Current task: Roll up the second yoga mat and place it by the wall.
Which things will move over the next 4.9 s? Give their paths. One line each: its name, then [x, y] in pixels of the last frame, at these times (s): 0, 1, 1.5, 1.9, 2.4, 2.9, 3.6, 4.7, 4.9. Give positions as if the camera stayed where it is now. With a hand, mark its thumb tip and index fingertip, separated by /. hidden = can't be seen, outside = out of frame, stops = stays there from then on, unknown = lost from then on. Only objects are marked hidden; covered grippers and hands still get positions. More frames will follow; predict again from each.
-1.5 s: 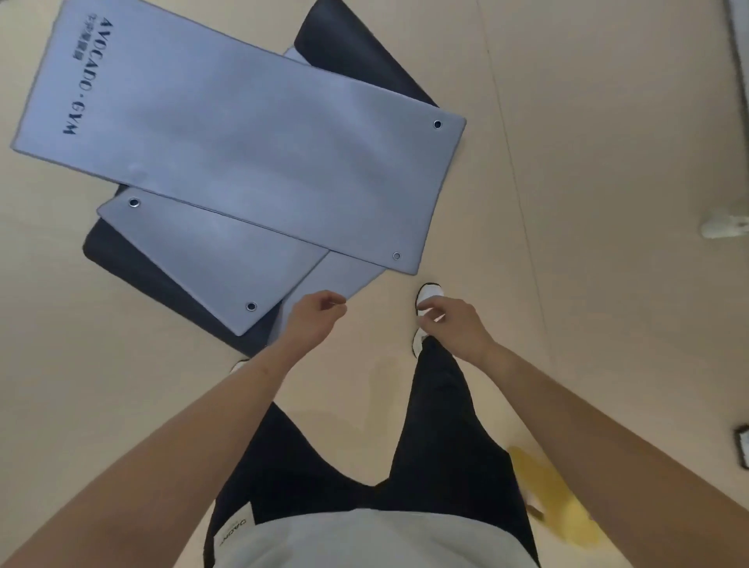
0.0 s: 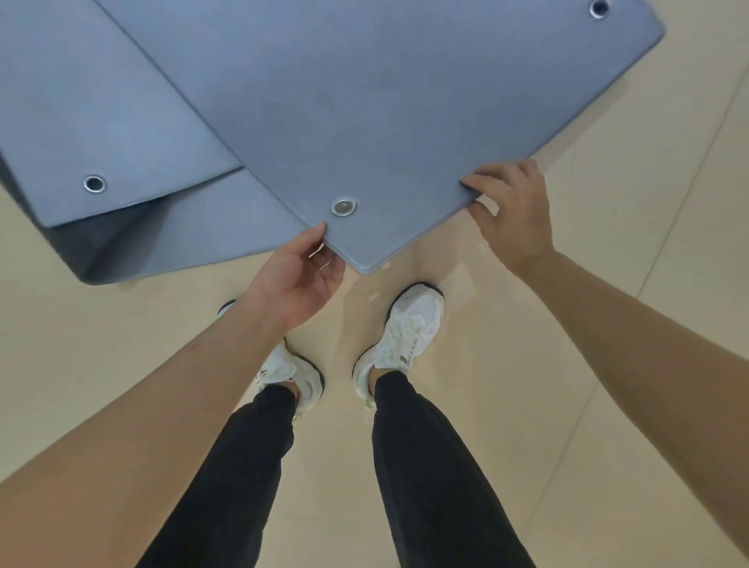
blue-grey yoga mat with AVOCADO GYM logo: [374, 94] [53, 136] [126, 328] [200, 474] [301, 520] [393, 399] [390, 368] [376, 377] [375, 369]
left hand: [331, 227]/[336, 226] [91, 370]/[97, 363] outside outside outside [407, 502]/[401, 458] [417, 470]/[398, 427] [374, 472]/[353, 456] [372, 459]/[354, 442]
right hand: [476, 199]/[472, 179] [159, 376]/[165, 351] [351, 506]/[350, 469] outside outside [474, 470]/[480, 465] [454, 460]/[448, 407] [411, 472]/[411, 424] [411, 464]/[411, 424]

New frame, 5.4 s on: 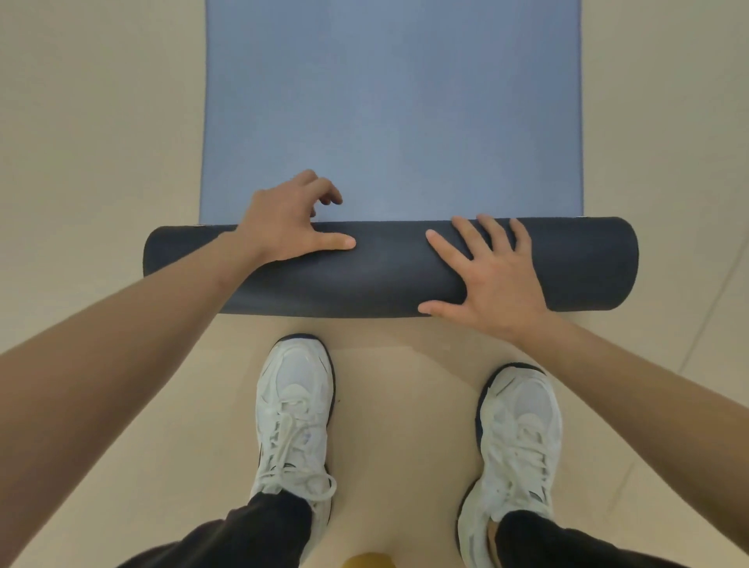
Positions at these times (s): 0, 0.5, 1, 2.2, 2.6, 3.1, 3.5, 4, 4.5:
blue-grey yoga mat with AVOCADO GYM logo: [392, 170] [392, 137] [397, 92] [399, 65] [397, 196] [395, 188] [397, 153] [401, 109] [412, 66]
left hand: [355, 240]/[337, 209] [369, 285]/[353, 208] [373, 214]/[354, 148] [354, 197]/[364, 136] [340, 316]/[362, 256] [381, 318]/[372, 256] [399, 265]/[376, 198] [397, 157]/[373, 134] [389, 196]/[383, 107]
right hand: [423, 303]/[435, 234] [427, 238]/[436, 192] [441, 260]/[456, 168] [464, 209]/[468, 129] [459, 323]/[450, 248] [457, 281]/[444, 223] [451, 230]/[463, 193] [435, 236]/[463, 159] [446, 195]/[452, 111]

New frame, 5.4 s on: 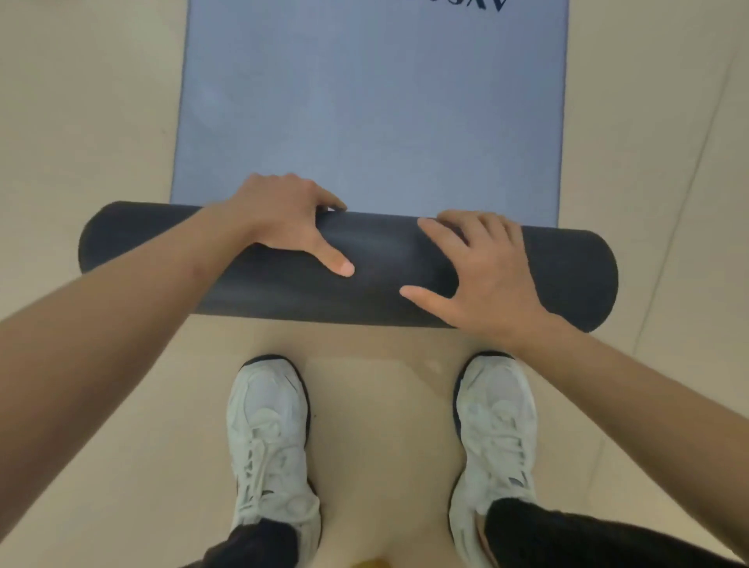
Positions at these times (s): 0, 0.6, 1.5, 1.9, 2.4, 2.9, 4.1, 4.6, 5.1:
blue-grey yoga mat with AVOCADO GYM logo: [363, 205] [368, 163] [384, 95] [367, 196] [360, 203] [359, 171] [352, 177] [352, 231] [351, 182]
left hand: [361, 270]/[352, 206] [352, 259]/[329, 188] [352, 169]/[339, 99] [341, 266]/[321, 221] [362, 279]/[344, 206] [357, 245]/[340, 145] [331, 242]/[336, 155] [324, 257]/[341, 167] [353, 201]/[340, 145]
right hand: [404, 290]/[427, 224] [385, 255]/[408, 172] [407, 184]/[440, 103] [412, 269]/[414, 195] [401, 212]/[408, 166] [398, 244]/[418, 155] [403, 232]/[412, 146] [390, 268]/[394, 178] [406, 219]/[404, 134]

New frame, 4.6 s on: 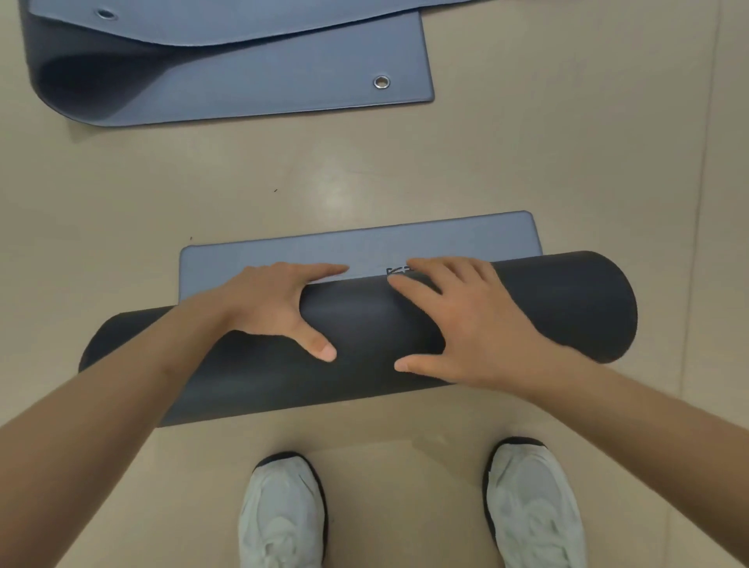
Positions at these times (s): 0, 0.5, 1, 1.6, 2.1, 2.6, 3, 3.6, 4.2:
blue-grey yoga mat with AVOCADO GYM logo: [360, 328] [358, 281] [347, 259] [330, 218] [339, 185] [335, 191] [308, 174] hidden hidden
left hand: [335, 356]/[348, 265] [360, 300]/[346, 250] [375, 306]/[347, 212] [411, 262]/[426, 185] [418, 200]/[413, 117] [411, 207]/[408, 119] [442, 261]/[408, 191] unknown
right hand: [399, 364]/[398, 276] [412, 311]/[404, 235] [473, 266]/[499, 208] [506, 195]/[530, 132] [541, 175]/[580, 117] [529, 167]/[563, 107] [525, 184]/[573, 135] unknown

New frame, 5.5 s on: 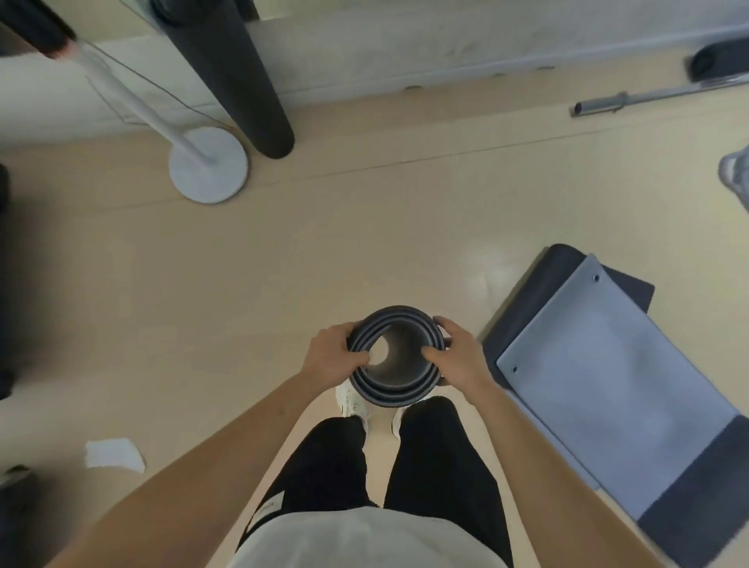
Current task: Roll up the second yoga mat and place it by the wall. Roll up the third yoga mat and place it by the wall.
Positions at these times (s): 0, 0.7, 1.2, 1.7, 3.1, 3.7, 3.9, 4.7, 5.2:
blue-grey yoga mat with AVOCADO GYM logo: [396, 355] [358, 195] [329, 121] [297, 83] [286, 70] [286, 70] [286, 70] hidden hidden
blue-grey yoga mat with dark underside and eyelets: [632, 404] [632, 404] [632, 404] [632, 404] [632, 404] [632, 404] [632, 404] [632, 404] [571, 364]
left hand: [366, 360]/[369, 334] [327, 105]/[321, 85] [278, 11]/outside outside [305, 20]/[309, 20] [503, 241]/[505, 242] [555, 331]/[558, 332] [550, 343]/[551, 341] [518, 336]/[528, 340]
right hand: [423, 349]/[429, 316] [389, 95]/[378, 74] [333, 21]/[331, 3] outside [353, 4]/outside [523, 313]/[530, 307] [562, 402]/[563, 399] [528, 372]/[529, 376] [505, 354]/[512, 355]

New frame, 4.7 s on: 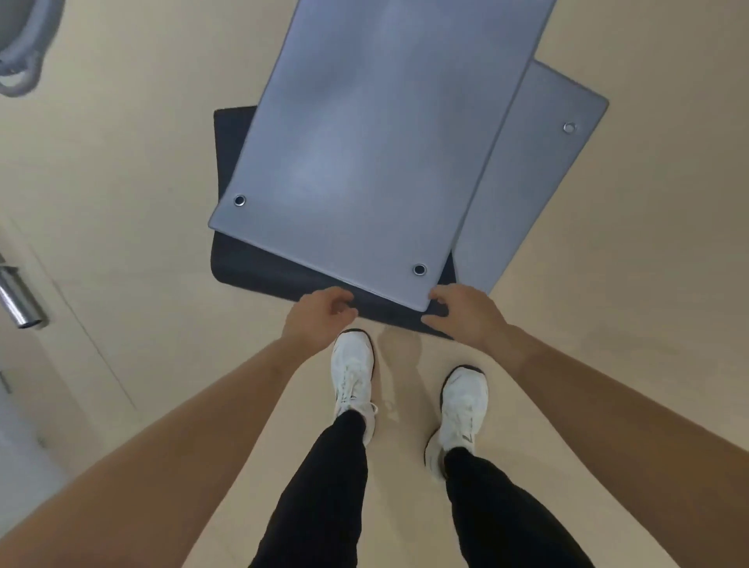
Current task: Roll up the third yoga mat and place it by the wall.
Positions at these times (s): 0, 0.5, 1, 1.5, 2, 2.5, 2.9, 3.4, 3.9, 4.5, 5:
blue-grey yoga mat with dark underside and eyelets: [386, 129] [365, 174] [395, 135] [427, 115] [433, 120] [436, 120] [432, 112] [424, 132] [422, 124] [422, 128] [423, 105]
left hand: [355, 310]/[352, 298] [369, 288]/[368, 265] [348, 268]/[340, 252] [416, 239]/[388, 245] [427, 227]/[424, 218] [428, 251]/[423, 216] [431, 233]/[415, 220] [406, 253]/[400, 231] [413, 249]/[422, 211] [419, 217]/[429, 188] [420, 206]/[417, 165]
right hand: [422, 320]/[428, 301] [404, 299]/[400, 281] [463, 274]/[468, 281] [459, 268]/[462, 244] [450, 264]/[458, 222] [449, 249]/[453, 213] [466, 238]/[481, 216] [443, 254]/[457, 244] [443, 212]/[459, 211] [446, 240]/[463, 201] [453, 203]/[461, 182]

